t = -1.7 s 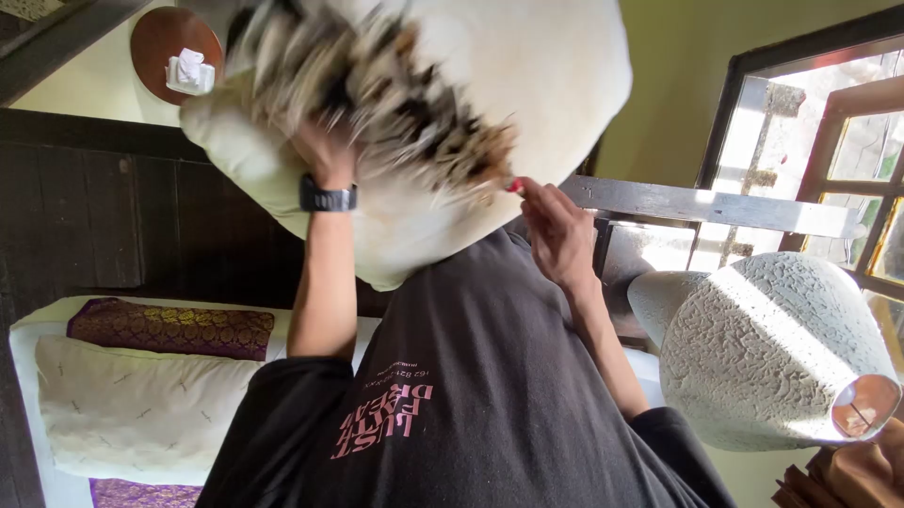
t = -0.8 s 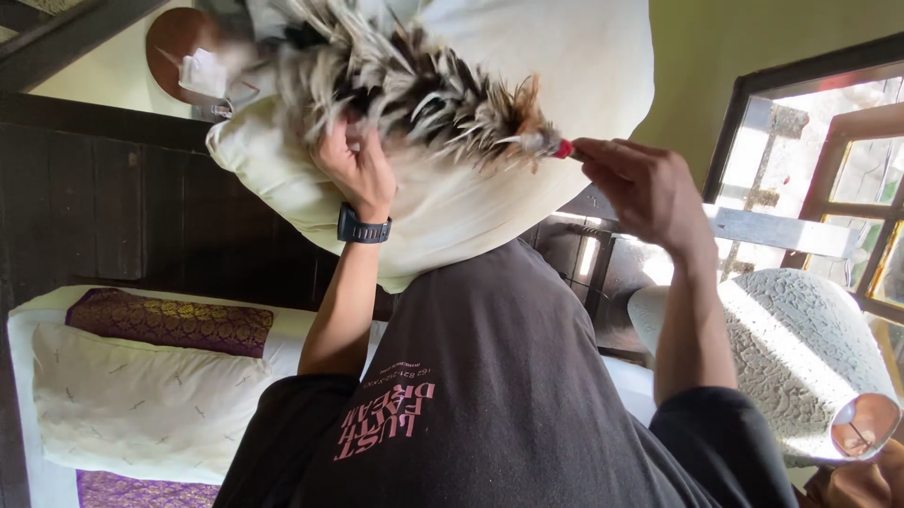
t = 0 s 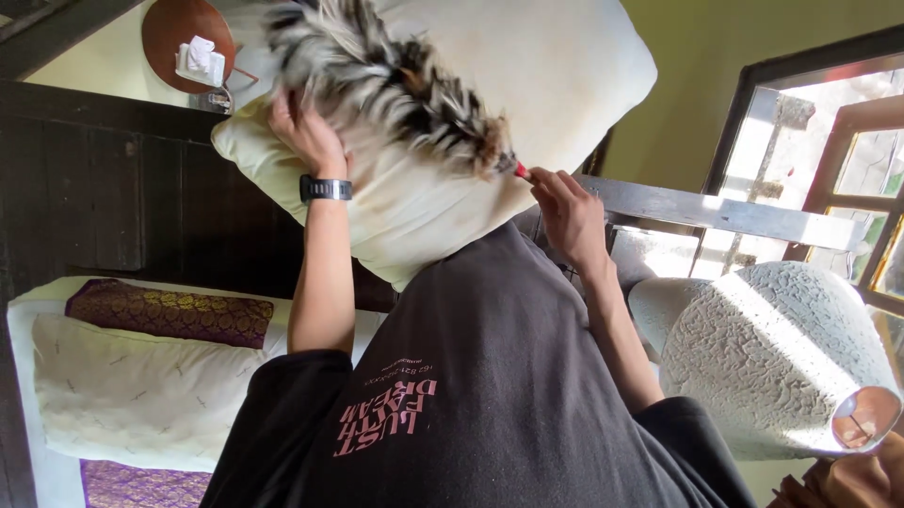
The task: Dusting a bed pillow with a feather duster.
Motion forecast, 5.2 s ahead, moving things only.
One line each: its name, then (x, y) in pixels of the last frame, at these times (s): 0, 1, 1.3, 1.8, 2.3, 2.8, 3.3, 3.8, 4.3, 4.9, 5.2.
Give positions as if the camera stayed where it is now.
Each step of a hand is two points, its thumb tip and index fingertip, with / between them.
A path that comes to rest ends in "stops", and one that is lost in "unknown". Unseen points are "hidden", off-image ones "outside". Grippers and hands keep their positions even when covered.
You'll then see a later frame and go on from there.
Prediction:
cream pillow: (438, 113) (445, 113) (439, 118) (453, 121) (440, 126) (391, 116) (398, 122) (400, 117) (403, 129) (415, 149) (423, 143)
feather duster: (410, 96) (502, 105) (659, 145) (453, 104) (647, 110) (538, 100) (550, 74) (592, 84) (464, 64) (702, 37) (327, 155)
left hand: (298, 79)/(305, 76) (297, 63)/(312, 78) (310, 69)/(304, 34) (437, 111)/(413, 107) (418, 81)/(402, 103) (333, 84)/(321, 111) (360, 93)/(344, 121) (368, 138)/(358, 163) (380, 212)/(364, 232) (453, 255)/(433, 266) (458, 260)/(440, 268)
right hand: (539, 187)/(533, 172) (578, 233)/(575, 222) (624, 262)/(614, 262) (557, 212)/(556, 208) (609, 233)/(602, 233) (565, 226)/(566, 229) (552, 182)/(546, 166) (580, 190)/(571, 186) (556, 144)/(546, 132) (679, 163)/(665, 152) (532, 174)/(519, 162)

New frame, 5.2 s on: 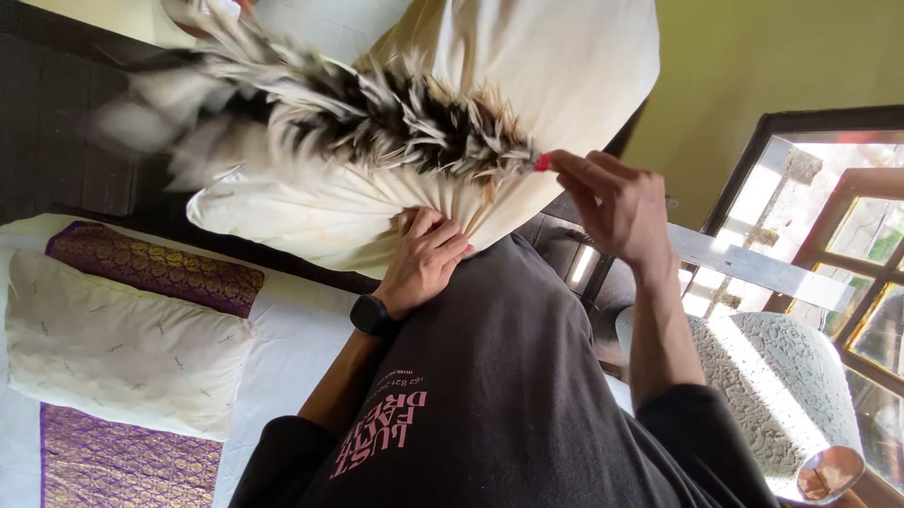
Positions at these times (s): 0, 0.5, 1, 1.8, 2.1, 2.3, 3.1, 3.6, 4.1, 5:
cream pillow: (459, 120) (449, 127) (429, 122) (466, 36) (536, 82) (544, 88) (415, 136) (449, 142) (414, 166) (402, 172)
feather duster: (360, 116) (669, 48) (641, 45) hidden hidden hidden (683, 44) (391, 169) (642, 189) (635, 214)
left hand: (476, 246)/(456, 252) (469, 230)/(444, 243) (399, 204)/(384, 226) (321, 193)/(322, 171) (364, 121)/(280, 20) (403, 163)/(392, 152) (297, 189)/(320, 204) (317, 199)/(324, 212) (286, 196)/(311, 214) (282, 215)/(257, 225)
right hand: (568, 170)/(557, 155) (669, 134)/(657, 138) (575, 131)/(555, 141) outside outside outside (639, 121)/(640, 114) (517, 280)/(510, 267) (595, 293)/(590, 277) (582, 314)/(575, 300)

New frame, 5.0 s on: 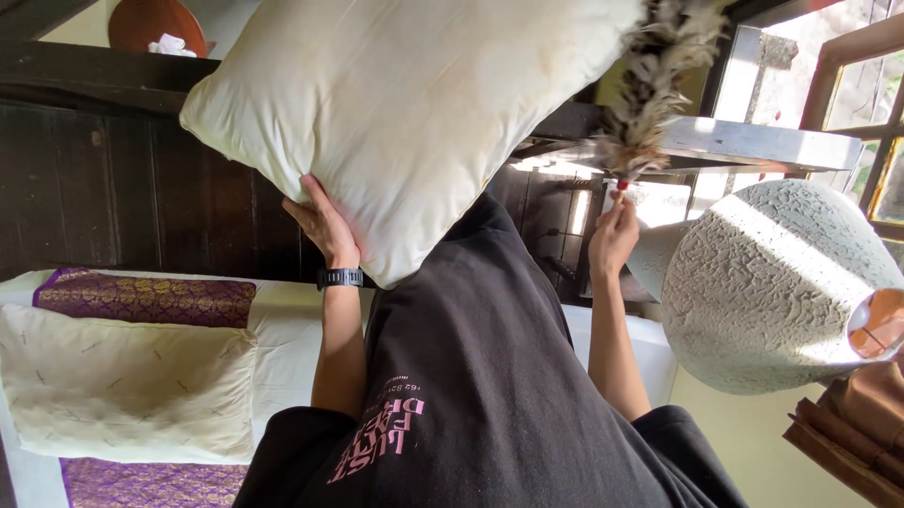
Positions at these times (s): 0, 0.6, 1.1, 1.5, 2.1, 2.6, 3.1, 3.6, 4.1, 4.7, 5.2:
cream pillow: (410, 99) (405, 98) (390, 89) (381, 86) (392, 92) (414, 91) (417, 59) (423, 47) (417, 56) (424, 28) (391, 36)
feather duster: (653, 85) (543, 52) (629, 27) (599, 19) (438, 1) outside outside outside (384, 40) outside outside
left hand: (305, 164)/(278, 193) (302, 180)/(296, 190) (298, 184)/(295, 200) (285, 193)/(284, 208) (301, 222)/(287, 216) (311, 213)/(280, 210) (290, 197)/(262, 180) outside outside/(267, 23) outside outside/(243, 16)
right hand: (620, 204)/(609, 195) (579, 189)/(577, 171) (592, 179)/(592, 158) (593, 174)/(583, 170) (567, 110)/(554, 91) (671, 105)/(659, 102) (624, 19)/(637, 16) (633, 37)/(635, 34) (558, 119)/(548, 113) (629, 111)/(640, 88) (613, 124)/(606, 108)

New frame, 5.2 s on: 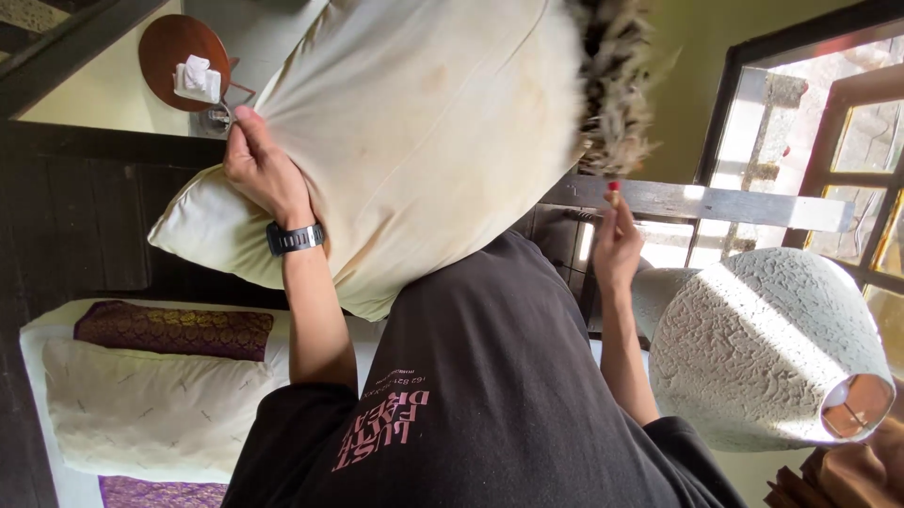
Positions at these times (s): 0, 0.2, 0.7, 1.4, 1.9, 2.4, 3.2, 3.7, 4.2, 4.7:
feather duster: (614, 85) (686, 76) (383, 121) (394, 89) (675, 1) (397, 67) (336, 133) (647, 56) (455, 117) (619, 97)
left hand: (240, 112)/(272, 128) (236, 118)/(270, 141) (270, 129)/(267, 136) (289, 145)/(274, 136) (262, 137)/(288, 165) (264, 135)/(288, 167) (271, 142)/(289, 151) (242, 96)/(264, 121) (247, 92)/(265, 117) (251, 86)/(266, 95)
right hand: (610, 213)/(604, 197) (641, 209)/(627, 200) (545, 185)/(536, 173) (569, 160)/(558, 147) (716, 85)/(714, 79) (580, 107)/(576, 93) (501, 179)/(489, 169) (632, 174)/(614, 171) (557, 212)/(550, 213) (571, 208)/(565, 206)

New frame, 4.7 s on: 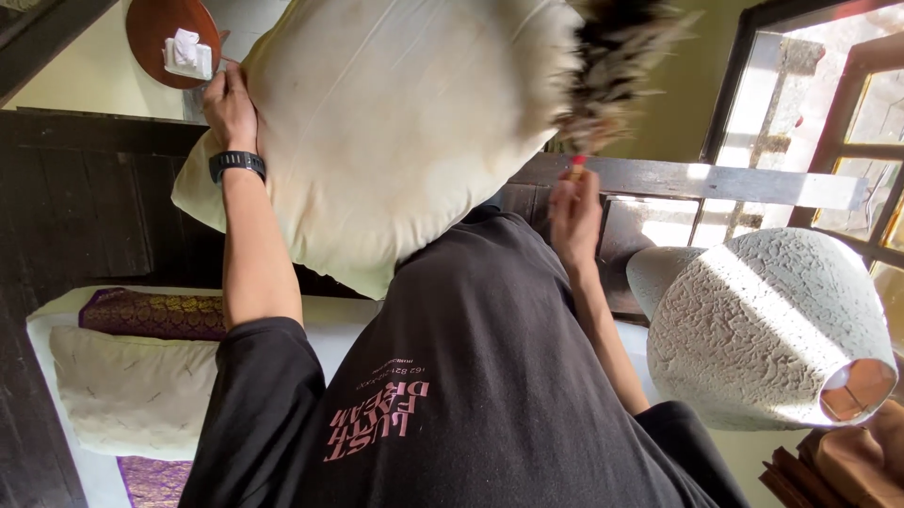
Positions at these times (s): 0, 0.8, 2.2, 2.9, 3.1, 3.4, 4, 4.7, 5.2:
cream pillow: (381, 127) (388, 118) (389, 128) (404, 122) (406, 129) (399, 131) (417, 128) (401, 133) (398, 134)
feather duster: (614, 63) (636, 87) (397, 106) (390, 121) (457, 85) (618, 62) (420, 69) (547, 31) (525, 15)
left hand: (229, 64)/(247, 73) (236, 64)/(248, 70) (263, 45)/(269, 50) (272, 48)/(291, 46) (251, 52)/(256, 91) (251, 46)/(259, 90) (326, 49)/(320, 72) (273, 52)/(281, 90) (268, 62)/(272, 99)
right hand: (565, 184)/(559, 182) (597, 194)/(585, 198) (539, 183)/(526, 172) (524, 206)/(520, 197) (553, 197)/(552, 180) (622, 182)/(616, 177) (543, 174)/(541, 147) (576, 157)/(574, 136) (620, 110)/(617, 89)

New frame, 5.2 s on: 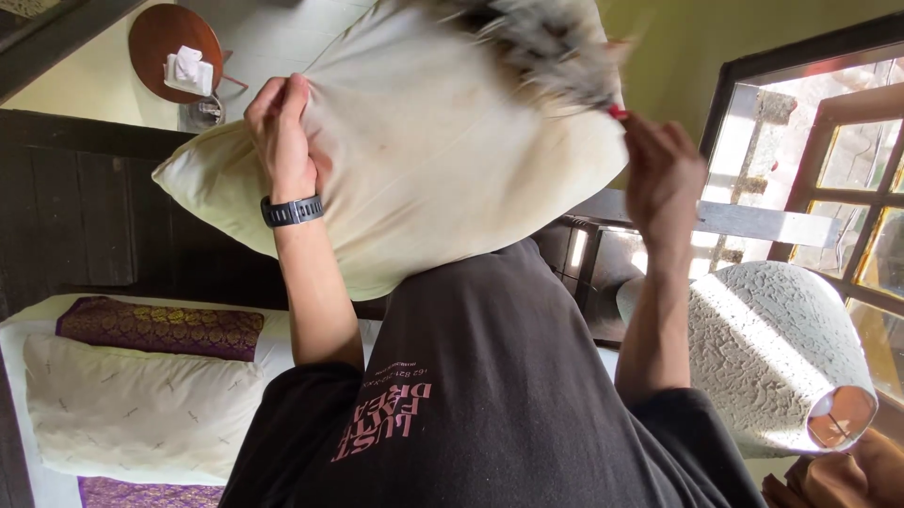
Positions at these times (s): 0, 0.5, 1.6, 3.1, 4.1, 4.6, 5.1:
feather duster: (544, 42) (626, 38) (536, 63) (634, 119) (588, 109) (593, 129) (415, 204)
left hand: (299, 76)/(299, 110) (297, 63)/(297, 99) (289, 54)/(296, 78) (367, 67)/(324, 40) (320, 60)/(318, 84) (330, 61)/(316, 82) (333, 59)/(311, 71)
right hand: (630, 133)/(627, 113) (627, 131)/(629, 108) (589, 171)/(588, 145) (607, 242)/(600, 241) (582, 225)/(568, 222) (592, 251)/(587, 244) (544, 262)/(534, 254)

